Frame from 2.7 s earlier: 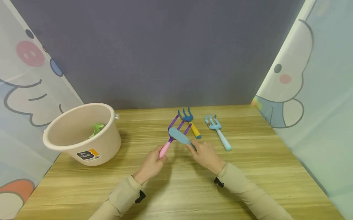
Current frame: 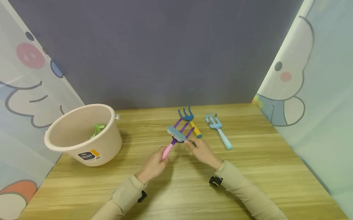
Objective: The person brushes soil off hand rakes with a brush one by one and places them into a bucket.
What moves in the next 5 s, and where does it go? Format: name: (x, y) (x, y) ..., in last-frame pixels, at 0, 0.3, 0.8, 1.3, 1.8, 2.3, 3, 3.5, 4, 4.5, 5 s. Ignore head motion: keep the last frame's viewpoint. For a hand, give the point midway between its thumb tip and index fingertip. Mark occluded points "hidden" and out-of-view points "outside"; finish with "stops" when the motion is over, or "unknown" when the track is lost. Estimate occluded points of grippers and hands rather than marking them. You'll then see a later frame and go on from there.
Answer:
purple hand rake with pink handle: (173, 142) (173, 144) (167, 138) (164, 134) (168, 132) (171, 132) (169, 133) (168, 132) (169, 133) (168, 131) (166, 130)
light blue scrub brush: (182, 137) (185, 134) (191, 127) (194, 125) (191, 118) (184, 123) (185, 122) (181, 128) (185, 122) (181, 126) (181, 127)
left hand: (168, 157) (168, 157) (164, 154) (158, 144) (161, 143) (165, 144) (163, 144) (162, 142) (163, 143) (163, 143) (161, 141)
right hand: (186, 147) (187, 142) (194, 136) (198, 136) (193, 128) (185, 133) (187, 133) (182, 138) (187, 134) (182, 136) (184, 138)

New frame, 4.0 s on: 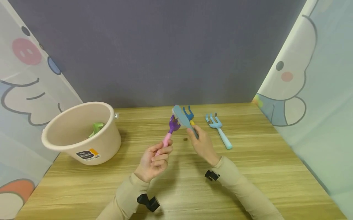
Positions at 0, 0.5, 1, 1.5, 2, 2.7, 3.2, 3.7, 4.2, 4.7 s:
light blue scrub brush: (185, 122) (181, 126) (181, 127) (181, 125) (175, 132) (180, 124) (180, 122) (184, 119) stops
left hand: (164, 143) (163, 143) (161, 141) (163, 143) (159, 142) (163, 145) (163, 146) (169, 150) (167, 151) (164, 150)
right hand: (187, 133) (183, 136) (185, 138) (181, 135) (177, 143) (181, 134) (181, 133) (184, 130) (185, 130) (187, 132)

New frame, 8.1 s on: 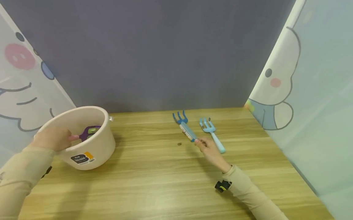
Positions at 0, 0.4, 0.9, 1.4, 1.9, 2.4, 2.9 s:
purple hand rake with pink handle: (80, 137) (82, 136) (89, 136) (86, 135) stops
light blue scrub brush: (191, 136) (191, 136) (191, 137) (193, 136) (194, 135) (201, 131) (205, 129)
left hand: (67, 143) (71, 143) (75, 141) (74, 135) (100, 124) (158, 141) (184, 134)
right hand: (195, 145) (195, 145) (194, 146) (196, 145) (198, 143) (205, 141) (209, 139)

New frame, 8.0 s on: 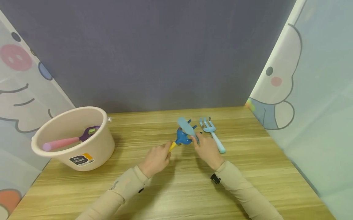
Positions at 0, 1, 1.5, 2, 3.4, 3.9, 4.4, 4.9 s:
blue hand rake with yellow handle: (176, 142) (174, 141) (175, 141) (176, 141) (168, 142) (160, 137) (156, 132) (163, 136)
left hand: (169, 150) (167, 149) (168, 149) (168, 149) (163, 150) (158, 147) (154, 143) (158, 147)

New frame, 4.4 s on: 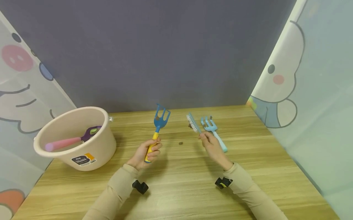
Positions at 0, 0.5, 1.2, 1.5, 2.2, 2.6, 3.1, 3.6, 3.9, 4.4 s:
light blue scrub brush: (196, 127) (195, 127) (183, 129) (183, 128) (177, 133) (177, 129) (174, 136) (180, 130) (182, 128) (192, 130)
blue hand rake with yellow handle: (157, 131) (164, 136) (173, 141) (172, 139) (168, 137) (169, 139) (165, 139) (169, 142) (167, 141) (162, 142)
left hand: (155, 143) (160, 146) (169, 153) (169, 152) (166, 149) (166, 151) (163, 151) (166, 154) (164, 154) (160, 158)
right hand: (201, 138) (199, 138) (186, 139) (187, 141) (183, 143) (183, 139) (180, 146) (184, 138) (186, 138) (195, 137)

